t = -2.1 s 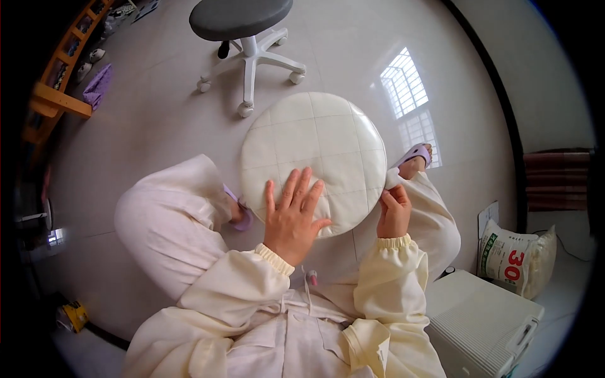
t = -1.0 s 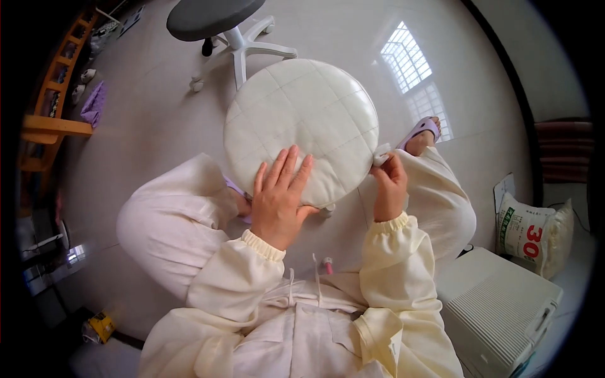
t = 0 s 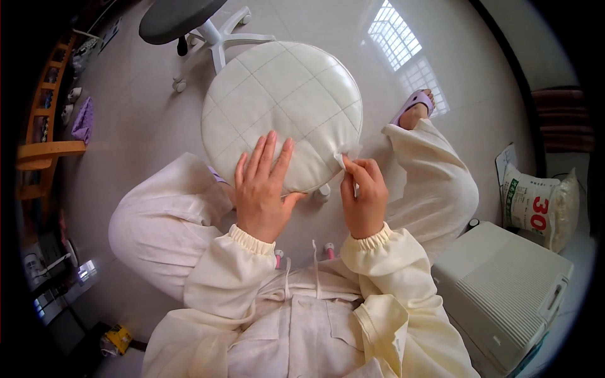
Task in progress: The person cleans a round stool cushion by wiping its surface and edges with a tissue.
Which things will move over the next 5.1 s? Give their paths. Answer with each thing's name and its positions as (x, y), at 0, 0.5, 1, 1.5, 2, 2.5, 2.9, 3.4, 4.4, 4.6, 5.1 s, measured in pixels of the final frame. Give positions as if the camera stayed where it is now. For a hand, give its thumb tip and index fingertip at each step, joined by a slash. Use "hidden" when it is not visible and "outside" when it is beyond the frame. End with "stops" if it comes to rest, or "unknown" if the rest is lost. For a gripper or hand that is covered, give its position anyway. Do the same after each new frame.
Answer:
white tissue: (344, 161) (349, 154) (307, 201) (360, 177) (330, 174) (349, 164) (334, 161) (340, 157) (355, 145) (348, 146) (352, 140)
right hand: (350, 175)/(346, 157) (350, 170)/(345, 152) (324, 213)/(312, 199) (375, 163)/(367, 145) (344, 188)/(335, 169) (355, 180)/(350, 164) (336, 181)/(333, 168) (345, 177)/(334, 159) (363, 167)/(357, 142) (356, 161)/(351, 139) (360, 155)/(354, 134)

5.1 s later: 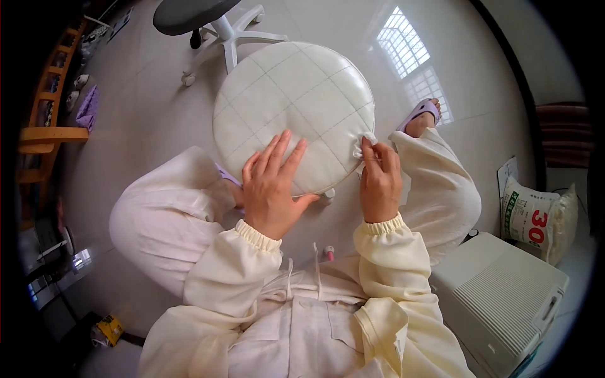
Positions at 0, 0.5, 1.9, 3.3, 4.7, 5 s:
white tissue: (363, 145) (363, 144) (351, 154) (295, 114) (357, 180) (376, 150)
right hand: (370, 160)/(365, 139) (370, 160)/(364, 140) (368, 170)/(354, 156) (307, 140)/(297, 121) (361, 199)/(352, 185) (390, 157)/(383, 137)

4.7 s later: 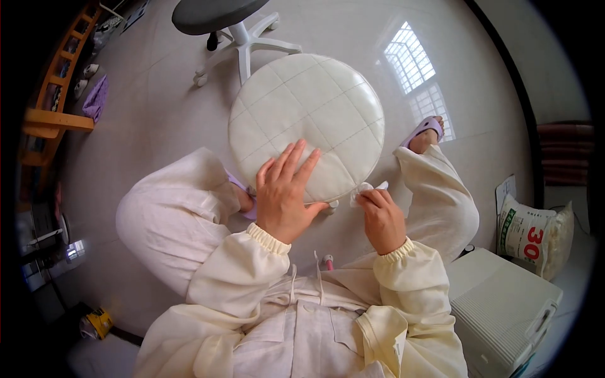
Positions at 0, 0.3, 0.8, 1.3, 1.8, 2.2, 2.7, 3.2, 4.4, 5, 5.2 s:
white tissue: (364, 192) (385, 164) (392, 158) (365, 129) (396, 161) (384, 151) (335, 98) (360, 119) (354, 97) (377, 132) (381, 141)
right hand: (366, 210)/(358, 196) (397, 171)/(392, 152) (408, 152)/(410, 143) (368, 141)/(367, 136) (399, 156)/(397, 152) (390, 150)/(384, 142) (350, 106)/(336, 95) (374, 128)/(362, 120) (366, 113)/(355, 101) (391, 143)/(376, 136) (395, 152)/(381, 143)

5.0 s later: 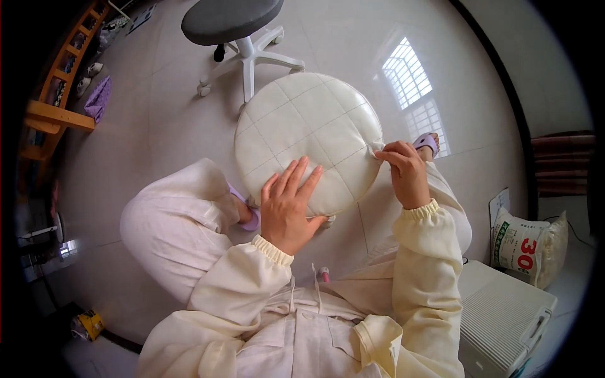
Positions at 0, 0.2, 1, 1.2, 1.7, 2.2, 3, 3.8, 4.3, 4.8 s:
white tissue: (376, 150) (380, 158) (392, 164) (395, 162) (382, 150) (384, 176) (379, 128) (376, 121) (381, 154) (393, 167)
right hand: (389, 160)/(375, 154) (392, 169)/(380, 161) (403, 168)/(396, 164) (406, 166)/(399, 160) (389, 154)/(381, 139) (391, 178)/(381, 167) (386, 139)/(380, 129) (385, 129)/(377, 121) (389, 164)/(383, 154) (403, 160)/(401, 151)

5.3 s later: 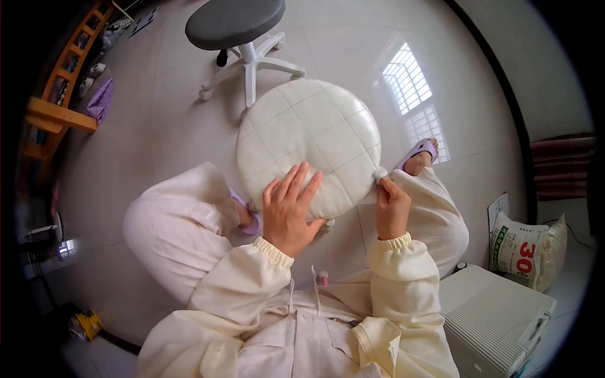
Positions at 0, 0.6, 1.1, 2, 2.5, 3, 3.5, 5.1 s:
white tissue: (380, 176) (323, 235) (375, 190) (365, 187) (340, 212) (336, 215) (362, 205) (366, 205)
right hand: (379, 186)/(379, 180) (333, 242)/(328, 234) (386, 192)/(387, 178) (368, 202)/(362, 185) (344, 226)/(336, 214) (338, 227)/(333, 217) (365, 214)/(361, 200) (370, 213)/(366, 198)

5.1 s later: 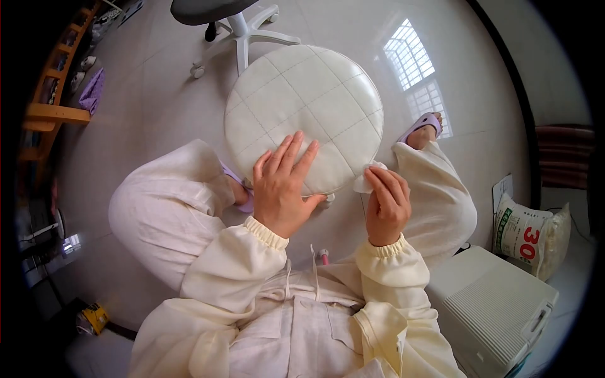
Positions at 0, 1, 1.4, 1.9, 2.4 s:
white tissue: (367, 179) (337, 188) (230, 111) (278, 118) (294, 119)
left hand: (317, 196)/(317, 143) (332, 194)/(326, 165) (230, 126)/(224, 115) (316, 142)/(319, 132) (327, 145)/(330, 138)
right hand: (372, 188)/(367, 171) (354, 179)/(355, 163) (361, 159)/(361, 143) (357, 145)/(382, 125) (357, 146)/(374, 128)

